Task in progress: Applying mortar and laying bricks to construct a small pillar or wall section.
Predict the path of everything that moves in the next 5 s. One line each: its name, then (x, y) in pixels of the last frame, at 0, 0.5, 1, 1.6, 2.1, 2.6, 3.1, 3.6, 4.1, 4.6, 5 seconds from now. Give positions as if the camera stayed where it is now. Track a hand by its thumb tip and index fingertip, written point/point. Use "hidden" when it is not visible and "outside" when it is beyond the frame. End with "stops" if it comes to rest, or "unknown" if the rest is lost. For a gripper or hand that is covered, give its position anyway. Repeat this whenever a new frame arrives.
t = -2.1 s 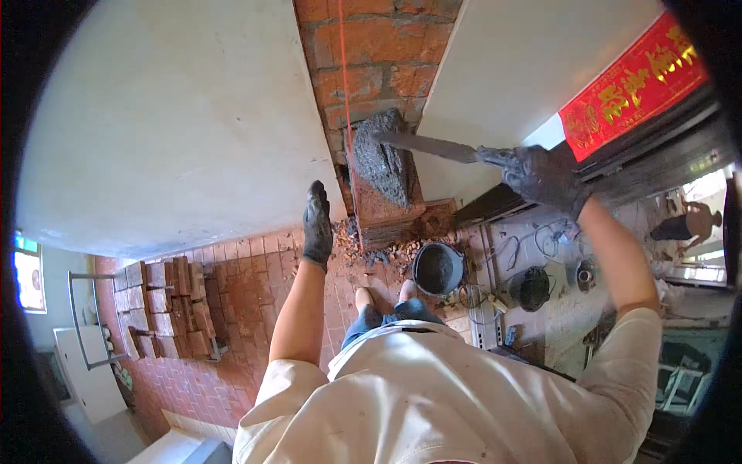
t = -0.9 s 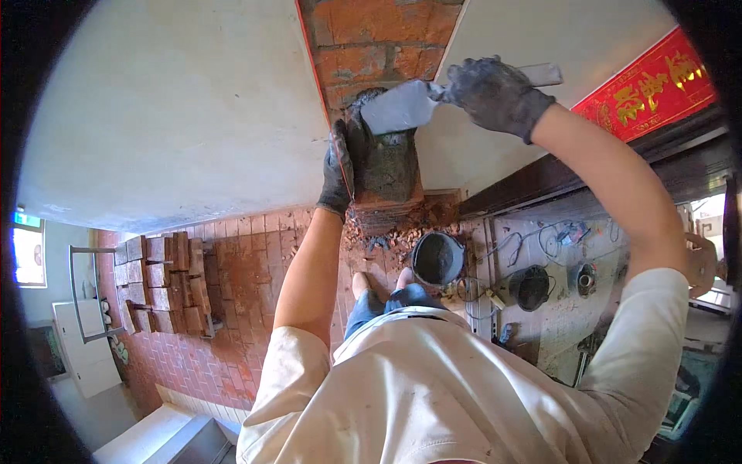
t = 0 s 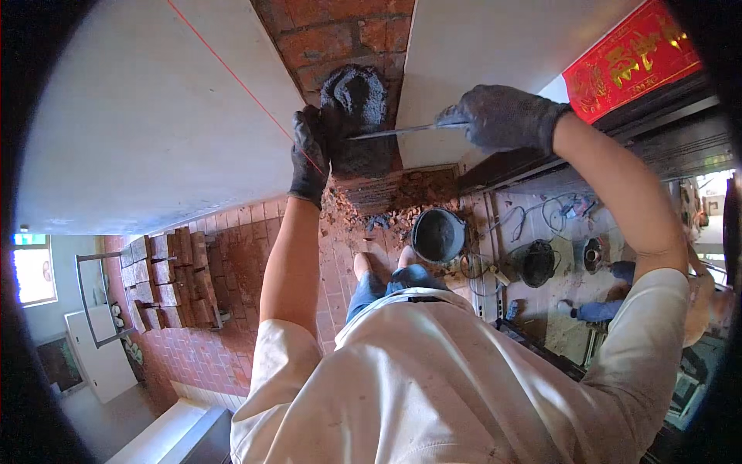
steel bricklaying trowel: (417, 129) (417, 196) (423, 209) (425, 206) (391, 124) (435, 154) (478, 202) (417, 84) (422, 102) (399, 87) (407, 101)
left hand: (296, 119)/(315, 107) (279, 247)/(290, 241) (294, 257)/(305, 247) (302, 128)/(302, 114) (257, 250)/(267, 244) (249, 298)/(260, 295) (259, 293)/(270, 301) (270, 340)/(274, 332) (269, 324)/(277, 322) (251, 277)/(260, 284) (256, 313)/(265, 325)
right hand: (478, 128)/(446, 114) (461, 220)/(466, 223) (440, 231)/(441, 239) (427, 232)/(414, 244) (381, 127)/(368, 136) (449, 186)/(452, 213) (497, 242)/(497, 236) (458, 90)/(467, 87) (448, 135)/(441, 123) (459, 96)/(455, 88) (483, 102)/(452, 87)

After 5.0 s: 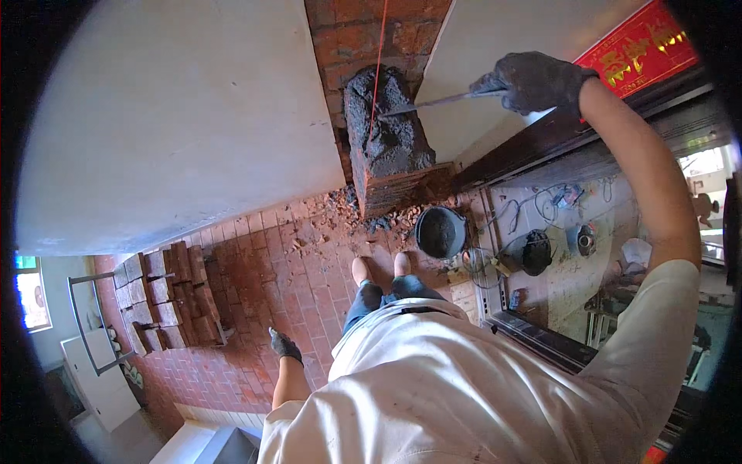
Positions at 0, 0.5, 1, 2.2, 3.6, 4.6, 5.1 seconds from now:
steel bricklaying trowel: (443, 101) (430, 139) (391, 138) (487, 200) (461, 112) (329, 214) (298, 241)
left hand: (269, 324)/(279, 335) (276, 303)/(287, 311) (271, 315)/(282, 326) (267, 316)/(278, 323) (285, 343)/(296, 341) (263, 386)/(262, 382) (237, 368)/(240, 370)
right hand: (514, 104)/(483, 89) (495, 158)/(467, 139) (414, 148)/(407, 149) (505, 239)/(499, 241) (507, 107)/(504, 102) (435, 239)/(438, 247) (312, 254)/(316, 262)

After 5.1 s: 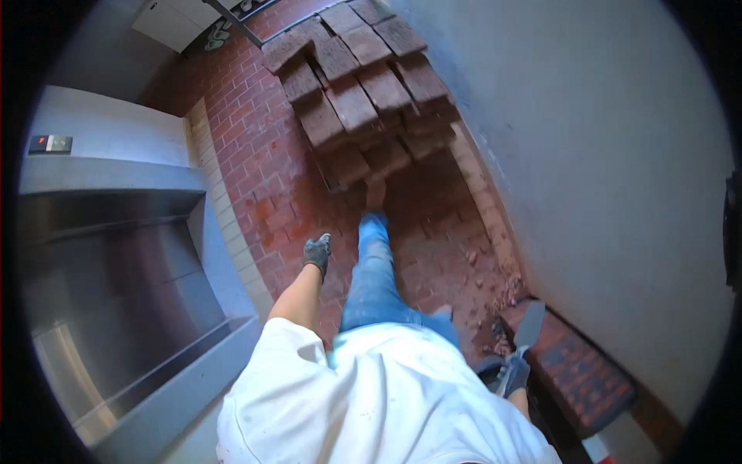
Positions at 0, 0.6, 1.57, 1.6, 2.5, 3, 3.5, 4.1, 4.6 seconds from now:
steel bricklaying trowel: (525, 336) (460, 236) (461, 240) (464, 246) (428, 412) (434, 428) (489, 391) (482, 379) (486, 400)
red clay brick: (286, 50) (286, 50) (314, 83) (317, 86) (521, 377) (493, 397) (479, 372) (475, 370) (496, 380)
left hand: (331, 239)/(328, 241) (293, 78)/(287, 81) (330, 80)/(301, 79) (328, 85)/(300, 84) (510, 358)/(519, 348) (485, 394)/(498, 386) (480, 380)/(491, 373) (477, 380)/(489, 373) (495, 386)/(506, 380)
right hand: (516, 354)/(510, 361) (467, 260)/(462, 262) (450, 265)/(445, 268) (451, 272)/(445, 276) (404, 416)/(398, 416) (420, 436)/(412, 433) (483, 391)/(480, 392) (476, 388)/(470, 388) (480, 405)/(471, 406)

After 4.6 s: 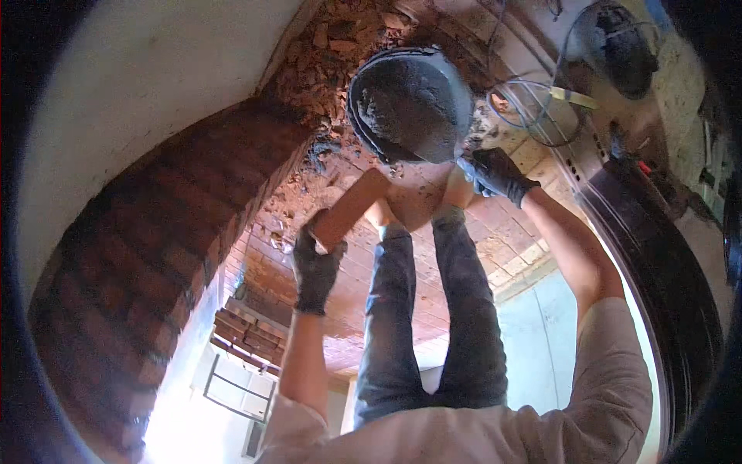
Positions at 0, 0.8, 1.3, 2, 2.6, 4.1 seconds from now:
steel bricklaying trowel: (446, 145) (568, 162) (536, 336) (401, 404) outside hidden
red clay brick: (350, 209) (422, 213) (316, 260) (154, 398) hidden outside
left hand: (343, 244)/(324, 214) (355, 274)/(327, 218) (298, 312)/(254, 268) outside/(186, 462) unknown
right hand: (460, 167)/(474, 180) (623, 222)/(627, 194) (628, 375)/(633, 368) (441, 423)/(455, 437) outside unknown

